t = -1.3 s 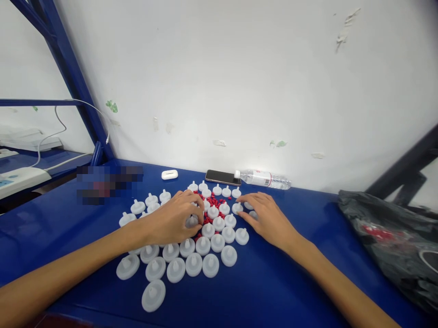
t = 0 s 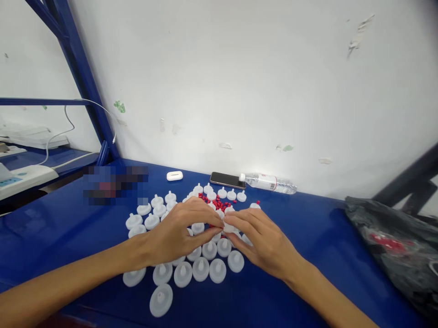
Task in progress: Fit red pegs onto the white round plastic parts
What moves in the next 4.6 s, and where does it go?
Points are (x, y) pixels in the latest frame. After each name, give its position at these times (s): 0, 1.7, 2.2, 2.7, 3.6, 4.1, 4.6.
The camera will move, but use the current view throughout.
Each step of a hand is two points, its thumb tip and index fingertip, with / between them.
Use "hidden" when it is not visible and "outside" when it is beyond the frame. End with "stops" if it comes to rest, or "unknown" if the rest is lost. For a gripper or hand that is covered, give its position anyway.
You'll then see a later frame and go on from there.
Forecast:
white round plastic part: (230, 226) (245, 207) (250, 213) (248, 216) stops
white round plastic part: (161, 300) (161, 300) (161, 300) (200, 274) (256, 237) stops
left hand: (219, 232)/(227, 231) (216, 222)/(224, 217) unknown
right hand: (231, 233)/(225, 220) (245, 218)/(241, 204) (249, 215)/(244, 209) (243, 246)/(232, 223) (254, 248)/(252, 224) (253, 245)/(251, 222) (250, 245)/(251, 224)

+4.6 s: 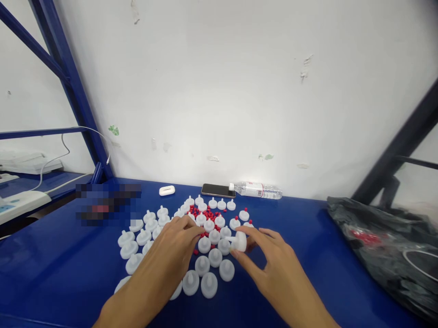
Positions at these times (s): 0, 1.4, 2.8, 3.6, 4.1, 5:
white round plastic part: (239, 241) (234, 278) (261, 245) stops
white round plastic part: (227, 270) hidden (224, 270) (230, 255) (217, 258) (212, 255)
left hand: (195, 236)/(207, 239) (241, 301)/(252, 277) (199, 233)/(205, 235) (227, 253)/(232, 256) (232, 268)/(236, 238) (232, 271)/(236, 237)
right hand: (235, 250)/(235, 230) (227, 284)/(224, 261) (231, 278)/(223, 264) (232, 262)/(224, 245) (226, 268)/(219, 248) (233, 264)/(216, 246)

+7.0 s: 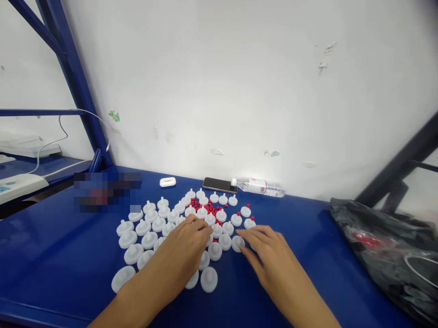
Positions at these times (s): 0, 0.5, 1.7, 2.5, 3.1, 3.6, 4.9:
white round plastic part: (209, 279) (209, 279) (209, 279) (229, 275) (241, 256) (242, 251) (233, 254)
white round plastic part: (237, 243) (238, 251) (238, 259) (245, 238) stops
left hand: (206, 235)/(214, 241) (206, 236)/(207, 246) (208, 251)/(214, 258) (202, 249)/(211, 257) (231, 247)/(242, 246) (230, 246)/(242, 247) (200, 253)/(221, 265)
right hand: (246, 244)/(238, 230) (245, 246)/(239, 246) (246, 252)/(243, 257) (235, 285)/(227, 272) (243, 265)/(232, 246) (244, 255)/(237, 237) (241, 264)/(226, 238)

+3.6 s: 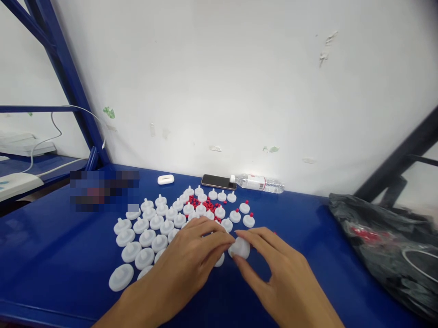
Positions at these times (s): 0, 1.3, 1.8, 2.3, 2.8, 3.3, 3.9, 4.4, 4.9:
white round plastic part: (240, 248) (230, 251) (247, 252) (265, 265) hidden hidden hidden hidden hidden
white round plastic part: (219, 260) (219, 260) (219, 257) (218, 255) (233, 248) (230, 253) (230, 253) (231, 254) (229, 247)
left hand: (228, 243)/(240, 243) (197, 251)/(219, 262) (230, 254)/(237, 261) (215, 251)/(219, 254) (219, 232)/(225, 237) (205, 239)/(205, 237) (209, 241)/(211, 241) (203, 241)/(219, 244) (223, 233)/(229, 235)
right hand: (242, 252)/(235, 234) (239, 261)/(223, 235) (256, 265)/(248, 240) (270, 265)/(266, 260) (230, 258)/(227, 243) (230, 261)/(227, 246) (230, 262)/(226, 246) (231, 263)/(227, 250) (232, 252)/(225, 240)

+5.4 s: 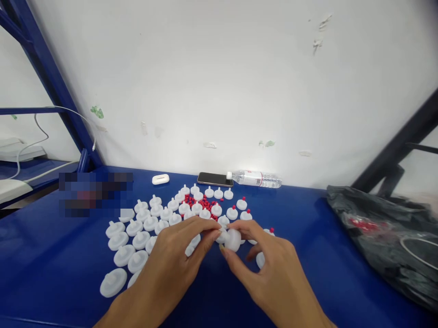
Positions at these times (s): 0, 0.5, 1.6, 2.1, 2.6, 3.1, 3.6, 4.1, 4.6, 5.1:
white round plastic part: (232, 240) (227, 246) (289, 229) (284, 237) stops
white round plastic part: (222, 236) (222, 236) (222, 236) (222, 236) (222, 236) (224, 249) (226, 248) (226, 248) (223, 255) (223, 254)
left hand: (217, 231)/(224, 229) (207, 237)/(211, 258) (211, 256)/(228, 236) (199, 251)/(219, 248) (191, 238)/(204, 222) (191, 239)/(203, 223) (195, 237)/(202, 223) (191, 238)/(203, 230) (203, 234)/(211, 233) (212, 240)/(224, 241)
right hand: (228, 249)/(225, 231) (222, 256)/(223, 232) (285, 226)/(287, 221) (287, 242)/(281, 227) (233, 256)/(224, 235) (229, 261)/(219, 249) (230, 259)/(220, 243) (231, 258)/(221, 244) (226, 256)/(223, 250) (227, 258)/(220, 251)

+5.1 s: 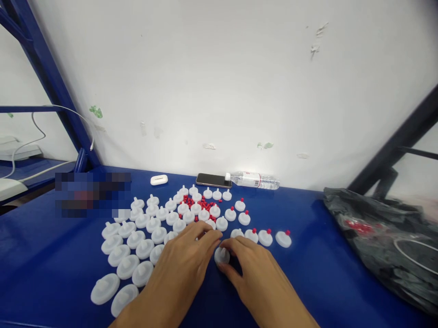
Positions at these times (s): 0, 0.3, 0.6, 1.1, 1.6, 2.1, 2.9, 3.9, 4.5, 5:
white round plastic part: (222, 256) (222, 256) (221, 254) (222, 234) (239, 240) (232, 250) (232, 259) hidden hidden hidden
left hand: (211, 242)/(223, 242) (214, 250)/(226, 257) (213, 247)/(224, 252) (215, 235)/(221, 232) (220, 236)/(226, 229) (211, 242)/(216, 262) (216, 243)/(213, 265) (161, 292)/(178, 263) (175, 263)/(182, 260) (191, 242)/(210, 230)
right hand: (226, 260)/(219, 253) (226, 263)/(216, 246) (225, 261)/(212, 229) (224, 242)/(214, 218) (232, 251)/(231, 223) (223, 264)/(221, 232) (229, 268)/(221, 237) (222, 252)/(215, 237) (219, 252)/(211, 246) (215, 258)/(210, 248)

